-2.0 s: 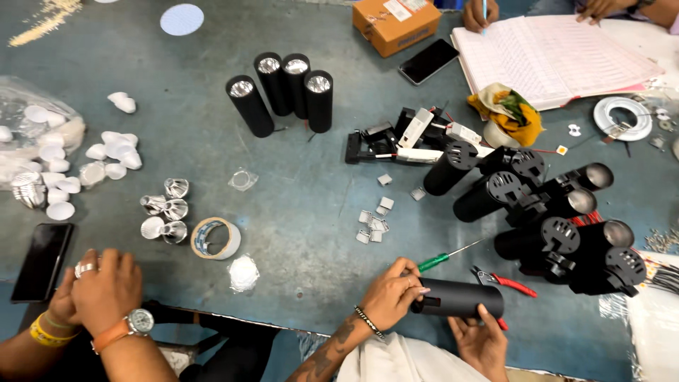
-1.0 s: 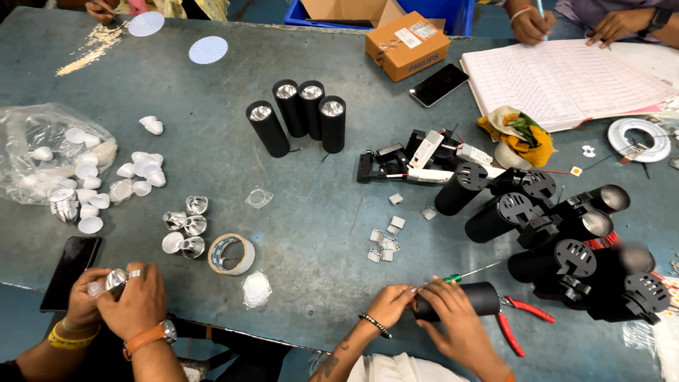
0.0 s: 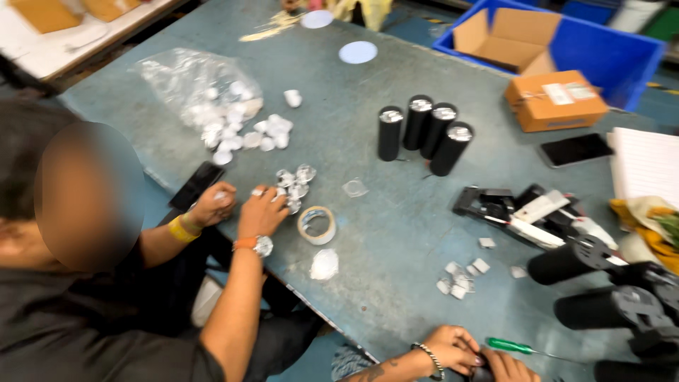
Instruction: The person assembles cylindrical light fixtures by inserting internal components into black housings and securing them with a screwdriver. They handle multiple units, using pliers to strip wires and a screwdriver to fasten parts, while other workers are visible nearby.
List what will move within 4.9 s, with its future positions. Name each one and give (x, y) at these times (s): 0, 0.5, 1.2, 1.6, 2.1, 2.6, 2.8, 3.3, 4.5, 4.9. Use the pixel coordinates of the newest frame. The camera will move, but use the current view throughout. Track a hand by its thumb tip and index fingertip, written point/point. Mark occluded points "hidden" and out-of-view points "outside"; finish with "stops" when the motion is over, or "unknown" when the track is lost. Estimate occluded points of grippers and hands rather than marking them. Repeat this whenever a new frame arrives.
black cylindrical light housing: (475, 375) (484, 363) outside (511, 364) (457, 319) (450, 309) (449, 310) (453, 303) (426, 309) (422, 308)
white LED driver with attached black track adapter: (533, 233) (533, 233) (533, 233) (533, 233) (533, 233) (533, 233) (533, 233) (533, 233) (533, 231) (495, 198)
left hand: (477, 359)/(475, 350) (475, 351)/(478, 347) (474, 349)/(473, 324) outside/(523, 328) (444, 327)/(467, 303) (457, 337)/(481, 296) (467, 340)/(480, 300) (472, 312)/(468, 288) (488, 335)/(484, 330) (485, 333)/(480, 331)
right hand: (486, 357)/(486, 341) (484, 353)/(484, 332) (503, 363)/(506, 357) (551, 363)/(545, 354) (482, 338)/(480, 340) (491, 343)/(484, 342) (491, 340)/(486, 343) (489, 341)/(483, 341) (513, 225)/(513, 215) (503, 196)/(498, 186)

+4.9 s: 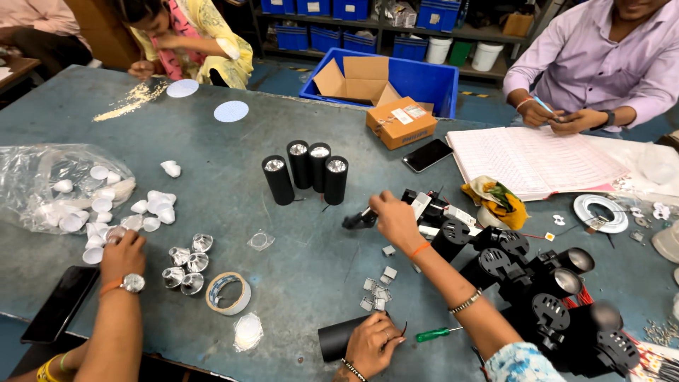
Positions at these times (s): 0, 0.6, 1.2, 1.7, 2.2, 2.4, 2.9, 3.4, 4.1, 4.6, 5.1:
black cylindrical light housing: (345, 338) (353, 333) (366, 327) (368, 330) (366, 333) (366, 333) (364, 330) (362, 330) (361, 330) (356, 332) (355, 335)
white LED driver with attached black track adapter: (380, 214) (450, 380) outside outside (431, 364) (426, 363) (422, 363) (427, 366) (425, 369) (419, 367) (419, 370)
green-handled screwdriver: (440, 332) (440, 332) (440, 332) (440, 332) (440, 332) (440, 332) (440, 332) (443, 335) (468, 347) (443, 369) (437, 366)
left hand: (401, 338)/(397, 338) (405, 335)/(404, 333) (418, 331)/(416, 328) (415, 342)/(418, 338) (413, 353)/(418, 349) (415, 354)/(418, 349) (415, 350)/(415, 344) (403, 350)/(410, 346) (399, 360)/(406, 355) (400, 356)/(404, 351) (398, 356)/(401, 354)
right hand: (381, 212)/(375, 206) (473, 353)/(457, 338) outside outside (443, 366)/(445, 354) (431, 358)/(431, 354) (426, 354)/(426, 356) (447, 345)/(438, 328) (481, 336)/(469, 331) (467, 342)/(458, 367) (455, 335)/(435, 351)

